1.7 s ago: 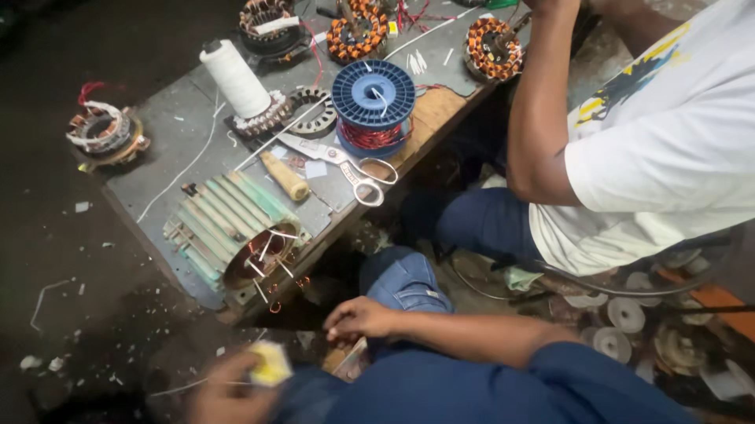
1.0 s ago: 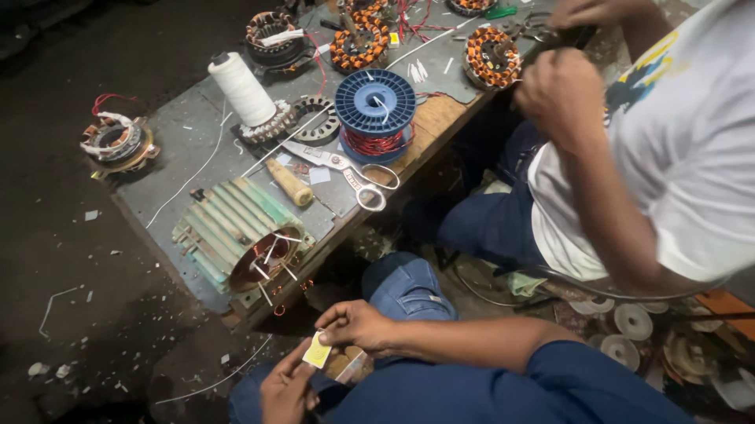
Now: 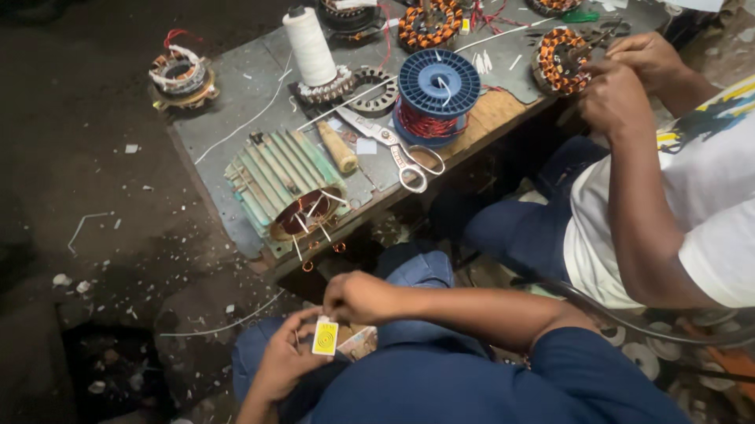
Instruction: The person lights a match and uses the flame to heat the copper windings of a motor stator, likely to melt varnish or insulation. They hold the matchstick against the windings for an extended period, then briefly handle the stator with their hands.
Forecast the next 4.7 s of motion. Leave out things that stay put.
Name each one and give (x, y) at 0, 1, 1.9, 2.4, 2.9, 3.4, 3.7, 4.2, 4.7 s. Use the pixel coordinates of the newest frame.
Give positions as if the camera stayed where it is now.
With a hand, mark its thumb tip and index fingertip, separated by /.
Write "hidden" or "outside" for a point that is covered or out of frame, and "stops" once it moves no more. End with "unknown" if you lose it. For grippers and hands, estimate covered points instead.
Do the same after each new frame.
yellow and white matchbox: (326, 337) (329, 296) (279, 302) (255, 304) (258, 300) (261, 303) stops
matchstick: hidden (351, 288) (362, 268) (352, 282) (346, 294) stops
brown cardboard strip: (356, 339) (334, 362) (308, 329) (293, 320) stops
left hand: (327, 359)/(321, 311) (321, 309)/(328, 291) (254, 332)/(283, 284) (230, 343)/(265, 282) (232, 338)/(267, 278) (237, 341)/(269, 278) stops
right hand: (334, 321)/(332, 312) (352, 289)/(351, 277) (372, 258)/(368, 251) (358, 275)/(354, 271) (350, 282)/(347, 278) stops

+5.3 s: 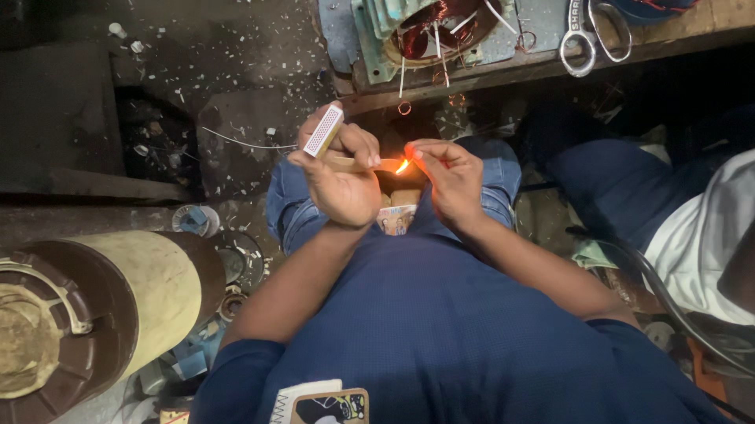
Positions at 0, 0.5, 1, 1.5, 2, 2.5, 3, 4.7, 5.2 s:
brown cardboard strip: (360, 164) (358, 164) (359, 164) (358, 164) (357, 163) (357, 163) (357, 162) (488, 140) (518, 123)
left hand: (290, 159)/(337, 106) (288, 162)/(335, 107) (289, 160)/(337, 106) (290, 159)/(336, 106) (289, 159)/(336, 108) (289, 160)/(337, 110) (290, 161)/(338, 109) outside unknown
right hand: (420, 154)/(416, 151) (422, 155)/(417, 151) (420, 155)/(416, 151) (422, 154)/(415, 150) (422, 153)/(416, 150) (422, 153)/(413, 147) (422, 154)/(415, 151) (490, 143)/(494, 138) (530, 130)/(540, 118)

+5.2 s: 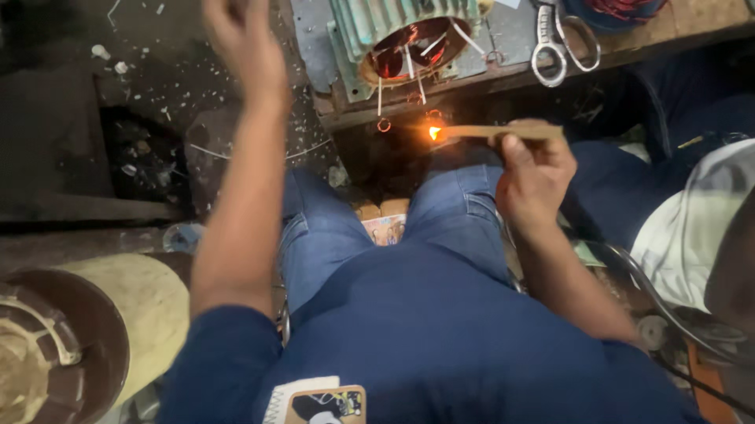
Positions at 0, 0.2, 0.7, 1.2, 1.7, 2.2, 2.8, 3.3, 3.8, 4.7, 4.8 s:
brown cardboard strip: (498, 132) (505, 117) (516, 115) (518, 113) (515, 112) (516, 111) (518, 111) (516, 111) stops
right hand: (510, 138)/(519, 126) (518, 124)/(527, 111) (529, 121)/(540, 108) (533, 120)/(543, 106) (530, 119)/(542, 105) (530, 117)/(541, 103) (534, 115)/(544, 101) (532, 116)/(540, 103) (529, 117)/(538, 102) stops

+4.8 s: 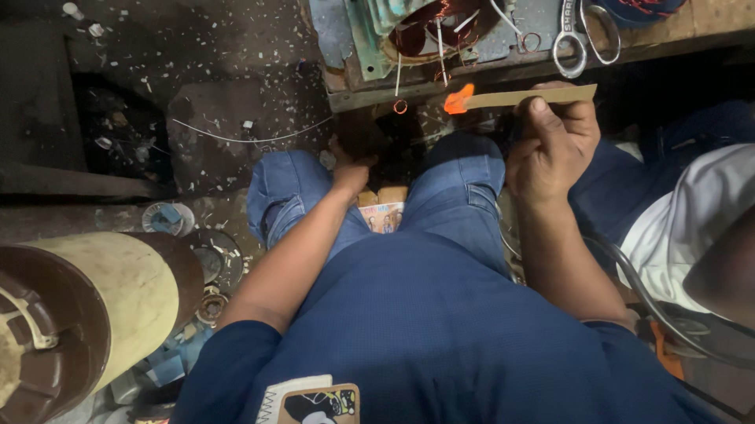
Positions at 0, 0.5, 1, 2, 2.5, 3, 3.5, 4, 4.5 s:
brown cardboard strip: (525, 98) (523, 97) (563, 78) (545, 64) stops
right hand: (539, 105)/(548, 90) (538, 105)/(546, 89) (576, 86)/(587, 79) (564, 73)/(571, 68) (561, 72)/(572, 64) (561, 71)/(573, 61) (563, 73)/(574, 63) (564, 72)/(576, 60) (562, 72)/(572, 64)

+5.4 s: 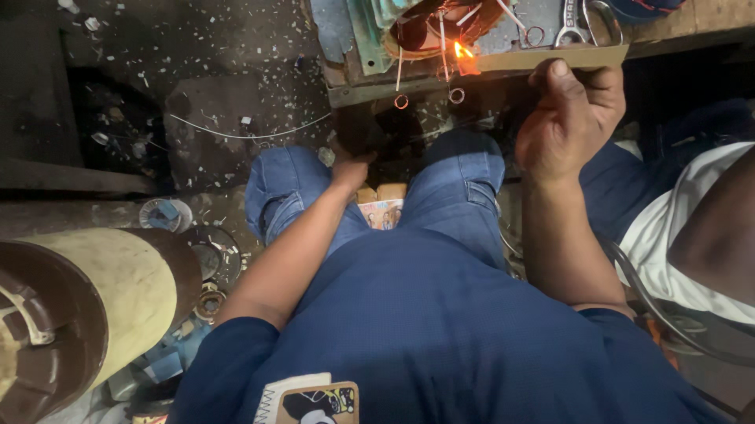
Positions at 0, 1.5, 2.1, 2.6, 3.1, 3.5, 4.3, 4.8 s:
brown cardboard strip: (546, 60) (549, 59) (555, 63) (561, 55) (563, 50) (560, 43) (558, 44) (555, 46)
right hand: (563, 68)/(573, 56) (566, 70)/(577, 58) (562, 73)/(579, 64) (569, 67)/(584, 60) (572, 60)/(589, 46) (569, 51)/(588, 35) (566, 56)/(579, 41) (559, 56)/(574, 41)

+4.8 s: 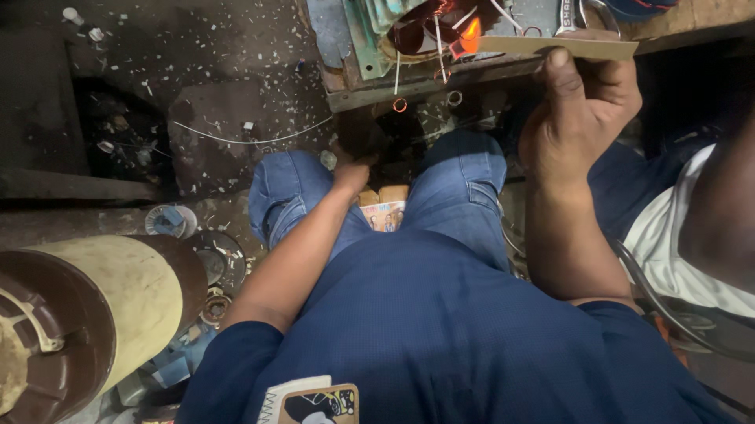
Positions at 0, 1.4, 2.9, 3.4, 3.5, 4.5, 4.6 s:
brown cardboard strip: (552, 46) (539, 52) (537, 90) (533, 127) (533, 127) (537, 71) (536, 69)
right hand: (557, 56)/(571, 41) (538, 58)/(551, 52) (547, 96)/(559, 84) (535, 132)/(551, 114) (532, 129)/(551, 110) (541, 72)/(560, 57) (540, 69)/(558, 54)

